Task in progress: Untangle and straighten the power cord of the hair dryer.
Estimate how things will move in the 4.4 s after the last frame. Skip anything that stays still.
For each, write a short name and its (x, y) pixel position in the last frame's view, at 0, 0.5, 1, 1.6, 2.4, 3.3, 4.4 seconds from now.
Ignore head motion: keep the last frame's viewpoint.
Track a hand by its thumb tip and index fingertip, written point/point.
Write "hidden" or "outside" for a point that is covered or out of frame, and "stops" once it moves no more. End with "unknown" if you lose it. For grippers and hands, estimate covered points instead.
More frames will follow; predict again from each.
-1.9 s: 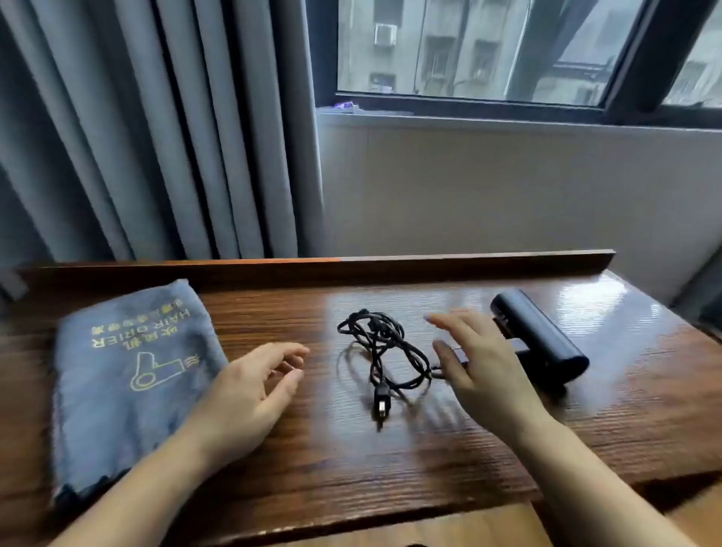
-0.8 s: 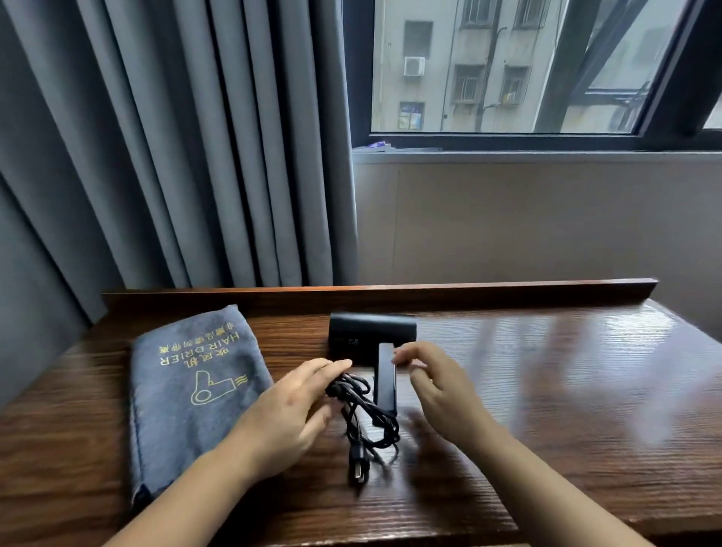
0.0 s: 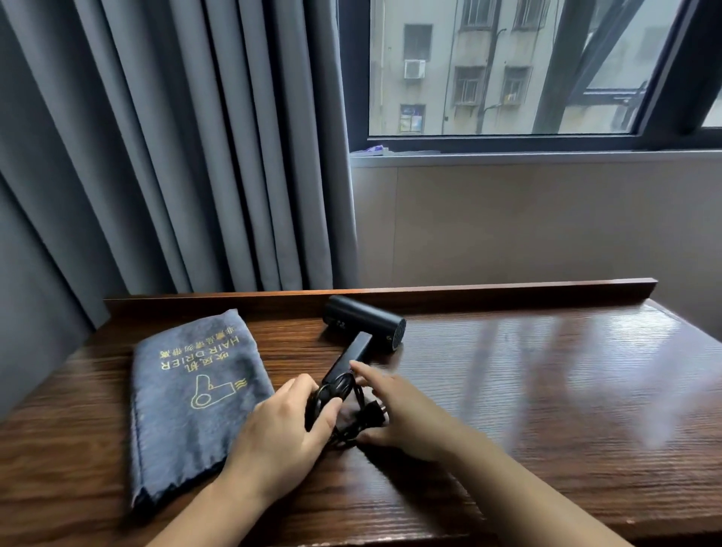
black power cord with plug: (344, 409) (373, 411) (367, 401) (378, 401) (378, 408) (372, 412) (388, 384)
left hand: (336, 398)/(316, 408) (345, 377)/(349, 410) (329, 370)/(344, 398) (339, 372)/(352, 398) (337, 372)/(356, 394) (340, 372)/(359, 388) (353, 373)/(358, 357)
right hand: (357, 436)/(352, 359) (375, 450)/(390, 361) (384, 430)/(385, 369) (399, 407)/(402, 363) (394, 395)/(384, 393) (394, 418)/(384, 388) (386, 426)/(376, 408)

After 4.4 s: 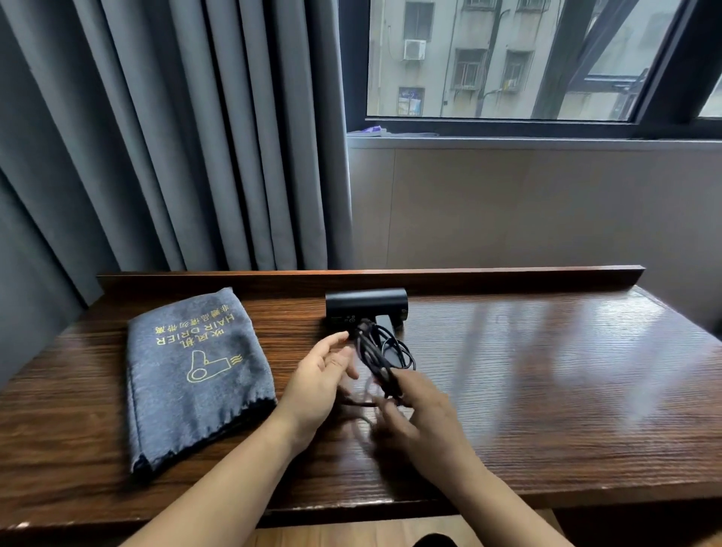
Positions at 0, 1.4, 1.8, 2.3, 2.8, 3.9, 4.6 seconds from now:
black power cord with plug: (381, 359) (376, 364) (381, 361) (378, 363) (373, 365) (374, 391) (371, 390)
left hand: (348, 349)/(353, 334) (343, 360)/(360, 354) (355, 366)/(358, 348) (304, 366)/(331, 345) (297, 367)/(325, 346) (382, 357)/(362, 323) (335, 373)/(358, 378)
right hand: (379, 399)/(370, 381) (384, 380)/(388, 392) (363, 408)/(389, 398) (415, 388)/(405, 375) (420, 376)/(408, 376) (377, 385)/(382, 384) (432, 357)/(428, 337)

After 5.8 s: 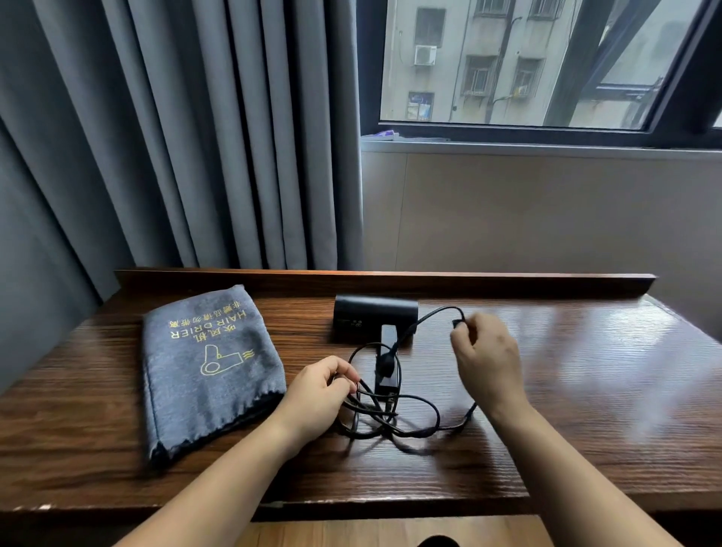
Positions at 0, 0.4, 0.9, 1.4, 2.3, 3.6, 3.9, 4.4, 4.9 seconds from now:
black power cord with plug: (389, 400) (390, 407) (395, 404) (391, 382) (364, 380) (389, 370) (389, 368) (438, 346) (406, 373)
left hand: (342, 383)/(360, 384) (361, 368)/(354, 384) (366, 386)/(371, 368) (390, 401)/(390, 402) (406, 426)/(406, 422) (339, 351)/(344, 348) (301, 346)/(309, 324) (287, 365)/(307, 346) (358, 368)/(383, 315)
right hand: (462, 326)/(463, 340) (491, 354)/(498, 376) (428, 430)/(430, 416) (432, 406)/(434, 413) (417, 386)/(419, 388) (452, 372)/(450, 386) (458, 371)/(447, 377) (526, 357)/(517, 355) (490, 344)/(477, 348)

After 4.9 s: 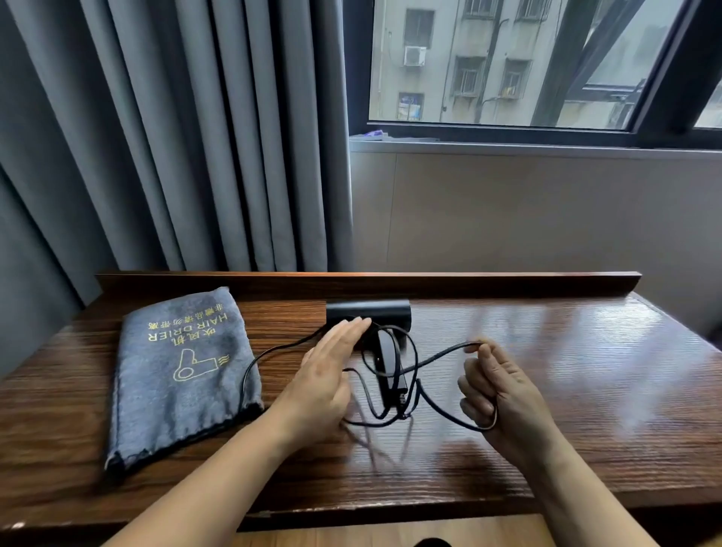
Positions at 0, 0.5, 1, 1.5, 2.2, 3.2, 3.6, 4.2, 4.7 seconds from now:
black power cord with plug: (395, 376) (404, 350) (382, 341) (383, 353) (379, 361) (402, 390) (398, 395) (444, 391) (421, 411)
left hand: (347, 372)/(371, 318) (296, 310)/(297, 307) (200, 280)/(202, 282) (304, 329)/(315, 313) (401, 427)/(419, 404) (351, 401)/(355, 334) (362, 371)/(361, 366) (460, 379)/(456, 357) (445, 365)/(434, 358)
right hand: (479, 345)/(467, 349) (497, 345)/(491, 351) (518, 356)/(508, 353) (503, 341)/(489, 356) (425, 373)/(430, 372) (454, 370)/(433, 367) (482, 364)/(432, 347) (428, 391)/(413, 339) (404, 402)/(410, 334)

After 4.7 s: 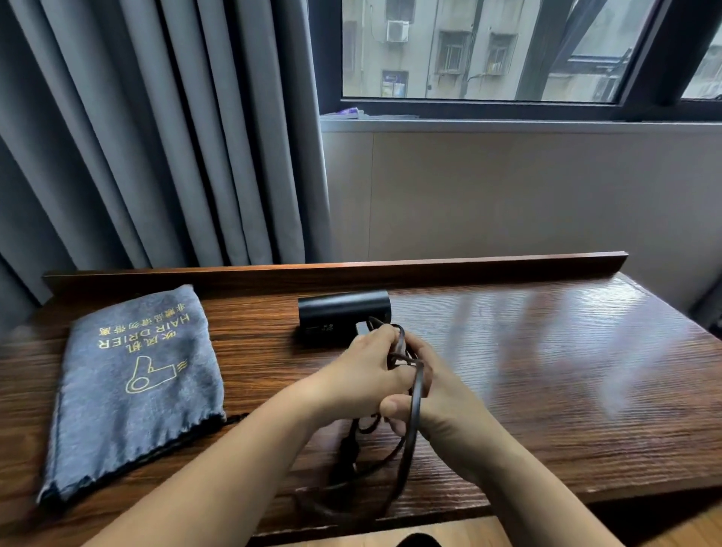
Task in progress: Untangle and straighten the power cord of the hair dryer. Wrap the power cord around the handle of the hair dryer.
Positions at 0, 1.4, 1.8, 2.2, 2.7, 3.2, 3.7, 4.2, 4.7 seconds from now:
black hair dryer: (345, 312) (287, 324) (224, 312) (218, 336) (295, 359) (321, 360) (327, 366) (277, 381) (272, 384)
black power cord with plug: (393, 424) (413, 344) (371, 348) (404, 308) (412, 324) stops
left hand: (422, 367)/(410, 359) (292, 331)/(265, 320) (245, 316)/(225, 321) (238, 342)/(198, 336) (310, 354)/(258, 327) (338, 357)/(289, 331) (326, 361)/(301, 355) (305, 371)/(288, 344) (296, 373)/(286, 345)
right hand: (375, 413)/(383, 333) (451, 319)/(479, 309) (367, 453)/(358, 436) (440, 356)/(443, 349) (379, 381)/(376, 347) (370, 385)/(357, 350) (323, 405)/(351, 348) (326, 412)/(342, 350) (334, 389)/(363, 372)

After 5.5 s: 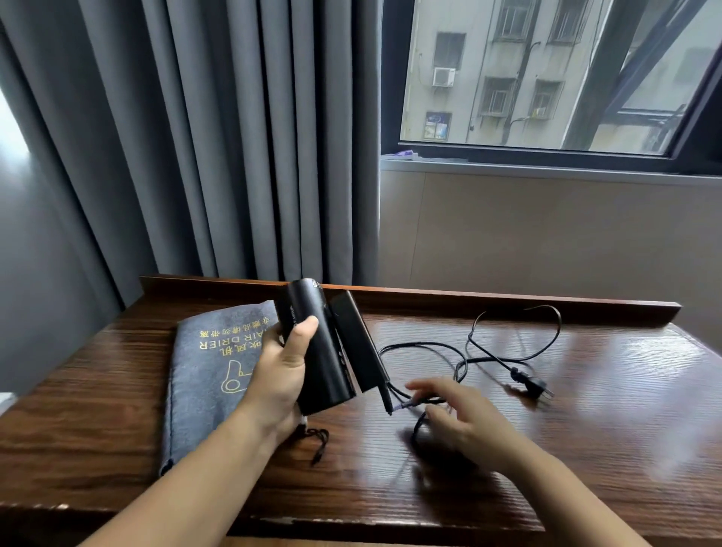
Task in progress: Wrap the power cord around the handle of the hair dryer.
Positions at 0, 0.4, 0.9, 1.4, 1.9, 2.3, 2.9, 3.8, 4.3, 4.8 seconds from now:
black hair dryer: (323, 344) (324, 334) (358, 373) (324, 324) (339, 355) (342, 392) (321, 319) (343, 406) (344, 363) (334, 321)
black power cord with plug: (472, 363) (462, 372) (469, 348) (467, 367) (476, 363) (492, 350) (480, 363) (501, 358) (520, 362) (508, 387)
left hand: (319, 315)/(313, 315) (318, 304)/(332, 303) (384, 360)/(371, 330) (330, 294)/(312, 288) (338, 316)/(362, 334) (366, 370)/(363, 355) (326, 291)/(305, 285) (368, 376)/(374, 363) (370, 350)/(346, 315) (343, 297)/(313, 279)
right hand: (424, 405)/(403, 390) (431, 387)/(438, 402) (420, 340)/(406, 352) (381, 390)/(363, 395) (384, 402)/(383, 406) (398, 374)/(445, 373) (388, 370)/(368, 381) (402, 386)/(443, 393) (408, 340)/(409, 367) (392, 359)/(376, 366)

